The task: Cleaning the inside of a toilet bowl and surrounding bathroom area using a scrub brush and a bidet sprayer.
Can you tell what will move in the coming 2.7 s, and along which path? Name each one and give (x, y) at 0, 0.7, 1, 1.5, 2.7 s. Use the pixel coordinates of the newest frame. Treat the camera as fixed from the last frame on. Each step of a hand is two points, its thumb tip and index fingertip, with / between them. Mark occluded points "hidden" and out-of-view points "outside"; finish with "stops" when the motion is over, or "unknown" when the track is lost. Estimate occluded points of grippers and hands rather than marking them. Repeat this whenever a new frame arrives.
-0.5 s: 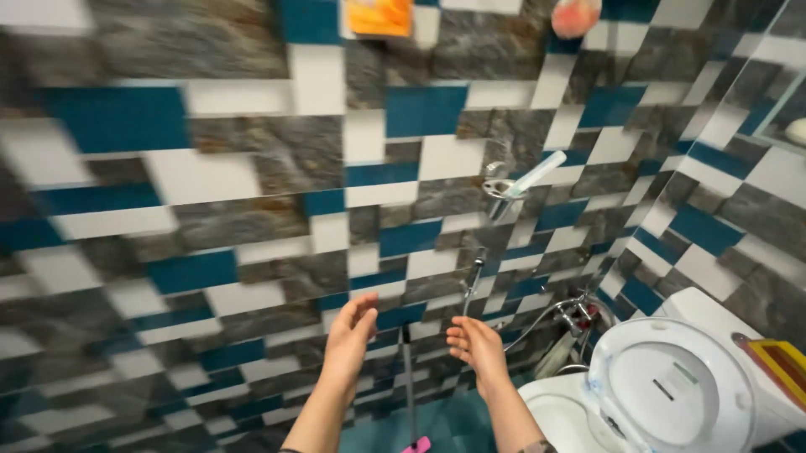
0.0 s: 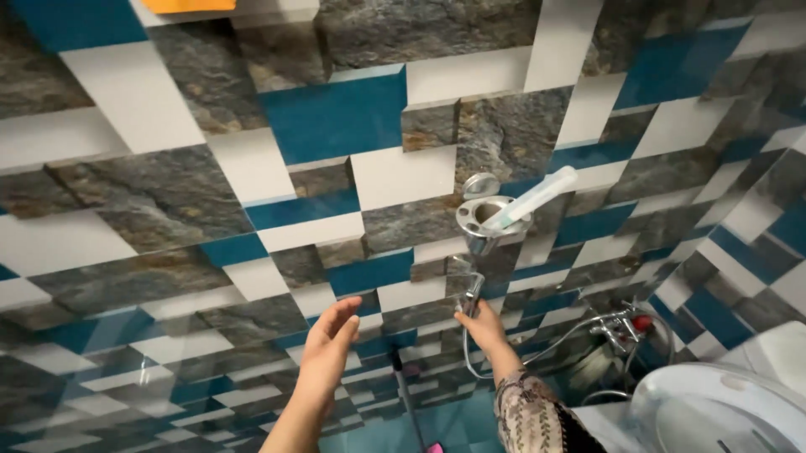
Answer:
chrome bidet sprayer with hose: (471, 296) (549, 377) outside outside outside
left hand: (356, 320)/(359, 301) (367, 381)/(377, 361) outside outside outside
right hand: (455, 311)/(463, 302) (554, 384)/(532, 379) outside outside outside

